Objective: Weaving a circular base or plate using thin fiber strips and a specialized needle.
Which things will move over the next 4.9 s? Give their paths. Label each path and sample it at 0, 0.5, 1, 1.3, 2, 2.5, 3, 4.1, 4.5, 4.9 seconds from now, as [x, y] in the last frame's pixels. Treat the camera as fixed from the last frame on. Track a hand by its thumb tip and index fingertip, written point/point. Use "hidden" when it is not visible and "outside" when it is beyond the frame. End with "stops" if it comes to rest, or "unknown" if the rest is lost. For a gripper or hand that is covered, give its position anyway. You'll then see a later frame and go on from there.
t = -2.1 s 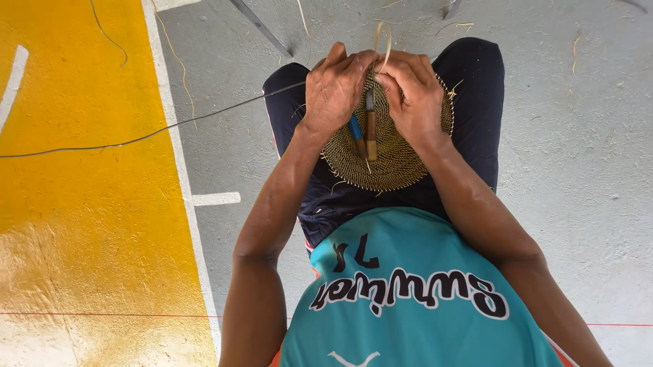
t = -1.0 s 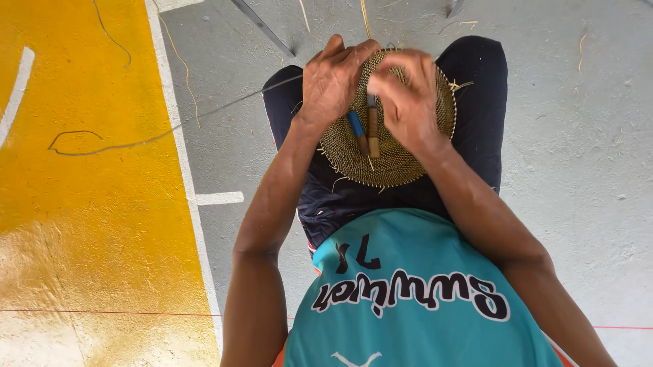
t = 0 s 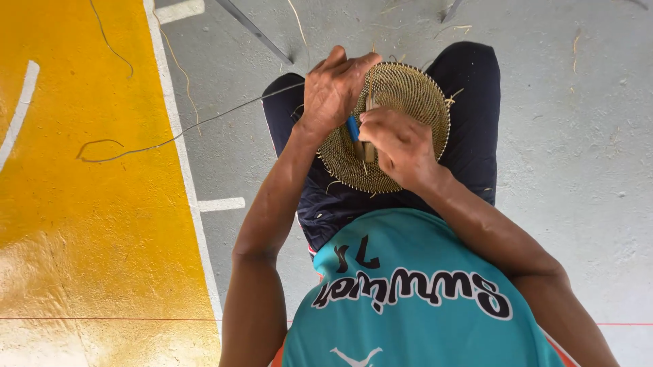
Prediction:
pale thin fiber strip: [367, 102] [387, 110] [390, 69] [390, 79] [384, 71] [383, 74] [382, 74] [380, 29] [373, 45] [368, 100]
long dark core strand: [179, 136] [160, 119] [153, 137] [150, 118] [146, 169] [148, 147] [158, 192] [151, 134] [159, 148] [155, 145]
left hand: [365, 69]/[374, 54] [362, 71]/[368, 57] [356, 71]/[360, 46] [359, 73]/[365, 47] [358, 82]/[337, 77] [358, 74]/[332, 77] [351, 74]/[342, 64] [356, 73]/[372, 52] [356, 74]/[369, 53] [354, 64]/[361, 45]
right hand: [376, 134]/[366, 133] [403, 70]/[406, 59] [378, 44]/[378, 40] [378, 56]/[377, 53] [379, 65]/[383, 58] [386, 68]/[385, 60] [380, 71]/[382, 60] [374, 79]/[376, 69] [373, 104]/[366, 103] [376, 141]/[366, 140]

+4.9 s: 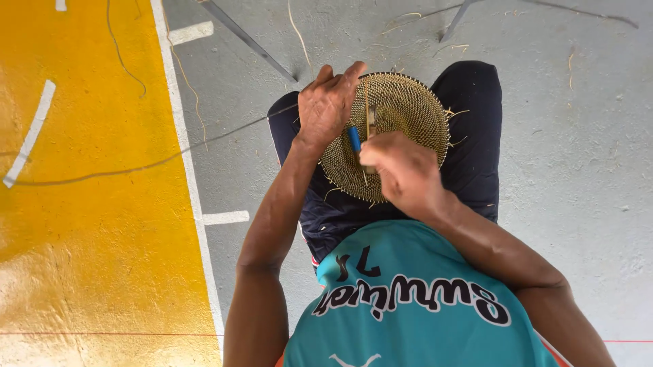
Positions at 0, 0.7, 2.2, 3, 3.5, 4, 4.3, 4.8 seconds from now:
pale thin fiber strip: [367, 114] [389, 79] [363, 48] [368, 102] [376, 87] [391, 94] [386, 97] [387, 90]
long dark core strand: [163, 161] [155, 139] [154, 139] [159, 140] [153, 120] [160, 187] [161, 183] [194, 198]
left hand: [353, 81]/[359, 63] [356, 80]/[357, 65] [360, 82]/[371, 64] [354, 77]/[367, 61] [361, 77]/[362, 57] [364, 107]/[345, 100] [369, 92]/[338, 79] [351, 92]/[337, 76]
right hand: [376, 152]/[366, 151] [375, 56]/[377, 52] [382, 78]/[377, 73] [375, 142]/[365, 140] [382, 61]/[381, 55] [387, 84]/[395, 82] [386, 90]/[390, 83] [387, 87]/[389, 81]

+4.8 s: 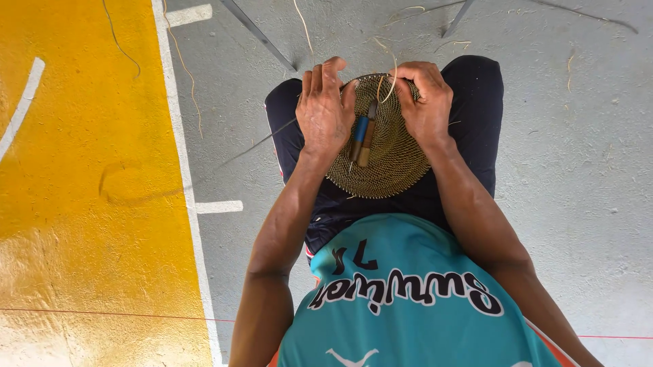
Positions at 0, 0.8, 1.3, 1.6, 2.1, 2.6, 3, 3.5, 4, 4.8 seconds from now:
pale thin fiber strip: [392, 82] [398, 71] [409, 60] [404, 69] [404, 71] [394, 66] [396, 44] [387, 46] [375, 99] [400, 65]
long dark core strand: [189, 187] [162, 152] [163, 123] [163, 148] [169, 167] [178, 138] [162, 128] [180, 139] [167, 143] [169, 152]
left hand: [355, 83]/[340, 65] [363, 83]/[367, 73] [355, 73]/[362, 62] [366, 78]/[366, 67] [365, 80]/[366, 71] [362, 77]/[365, 72] [363, 82]/[385, 63] [368, 78]/[385, 60] [367, 88]/[385, 68] [355, 80]/[365, 64]
right hand: [392, 78]/[394, 72] [384, 84]/[392, 70] [430, 17]/[435, 18] [397, 52]/[397, 43] [394, 57]/[396, 54] [399, 79]/[398, 65] [392, 54]/[394, 54] [382, 78]/[384, 73] [378, 124]/[366, 121] [390, 49]/[392, 47]

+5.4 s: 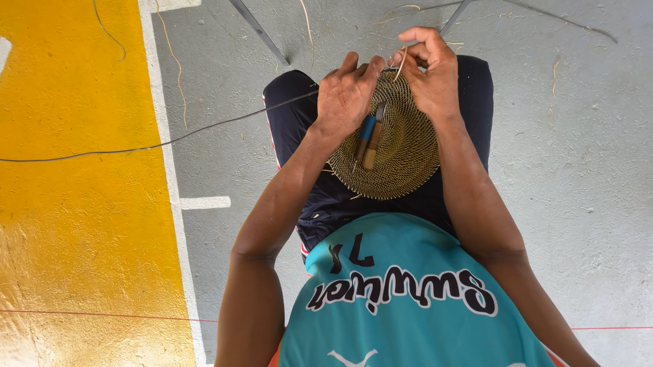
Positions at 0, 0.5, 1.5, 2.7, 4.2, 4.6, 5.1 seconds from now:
long dark core strand: [163, 144] [166, 135] [168, 136] [168, 134] [169, 104] [169, 106] [170, 114]
right hand: [395, 54]/[402, 38] [387, 82]/[389, 71] [414, 41]/[420, 36] [391, 65]/[386, 52] [397, 44]/[397, 37] [393, 49]/[399, 48] [395, 61]/[390, 41]

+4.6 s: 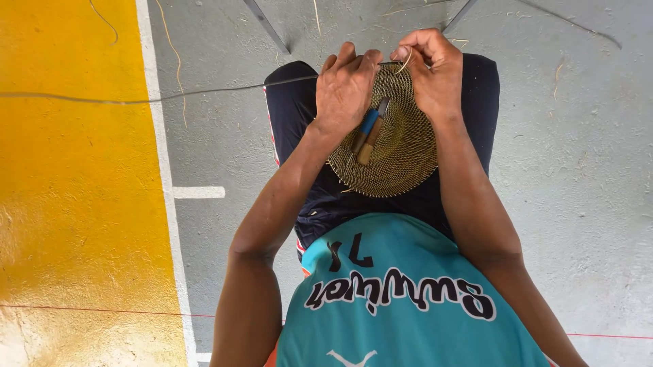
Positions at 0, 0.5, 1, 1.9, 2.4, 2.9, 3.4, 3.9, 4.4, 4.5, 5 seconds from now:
pale thin fiber strip: [405, 61] [396, 64] [379, 89] [390, 95] [392, 88] [390, 82] [402, 40] [403, 65] [407, 67] stops
long dark core strand: [163, 99] [164, 106] [170, 125] [160, 132] [164, 126] [165, 191] [166, 156] [166, 158] [167, 176] [168, 168] [168, 177]
left hand: [377, 66]/[375, 61] [375, 64]/[371, 65] [378, 67]/[365, 68] [378, 94]/[351, 79] [376, 79]/[352, 61] [367, 71]/[361, 69] [376, 70]/[367, 70] [380, 76]/[369, 70] stops
right hand: [397, 47]/[403, 46] [399, 60]/[394, 39] [392, 102]/[382, 100] [402, 80]/[410, 73] [405, 78]/[406, 73] [401, 72]/[408, 68] [394, 67]/[402, 63] [400, 53]/[399, 47] [400, 57]/[404, 54] [402, 57]/[405, 52] [401, 59]/[399, 60]

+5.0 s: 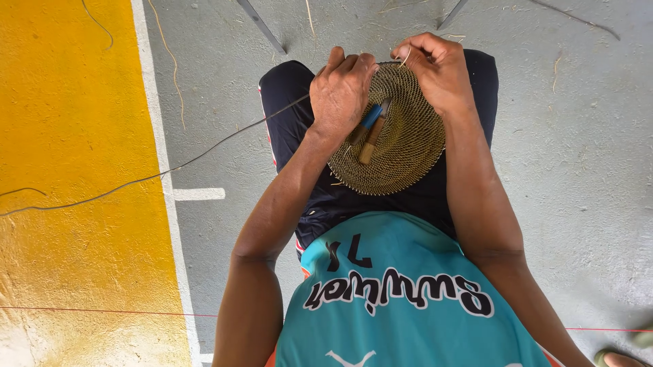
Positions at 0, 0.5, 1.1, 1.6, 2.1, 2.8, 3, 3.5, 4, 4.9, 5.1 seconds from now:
pale thin fiber strip: [406, 57] [404, 57] [398, 49] [399, 51] [400, 53] [403, 52] [402, 54] [399, 56] [392, 54] hidden hidden
long dark core strand: [163, 173] [163, 160] [162, 148] [157, 155] [158, 143] [161, 150] [161, 156] [162, 152] [161, 151] [157, 103] [154, 107]
left hand: [376, 69]/[367, 66] [377, 66]/[368, 66] [377, 63]/[368, 63] [377, 63]/[369, 59] [377, 64]/[369, 60] [370, 71]/[370, 61] [369, 70]/[370, 62] [371, 67]/[369, 62] [374, 64]/[370, 60] [373, 65]/[374, 58] [378, 64]/[378, 55]
right hand: [399, 49]/[396, 50] [398, 53]/[396, 54] [388, 67]/[391, 66] [395, 67]/[397, 65] [403, 37]/[405, 32] [399, 45]/[402, 39] [398, 44]/[401, 41] [396, 52]/[392, 53] [405, 61]/[405, 49] [387, 76]/[395, 70] [394, 66]/[398, 62]

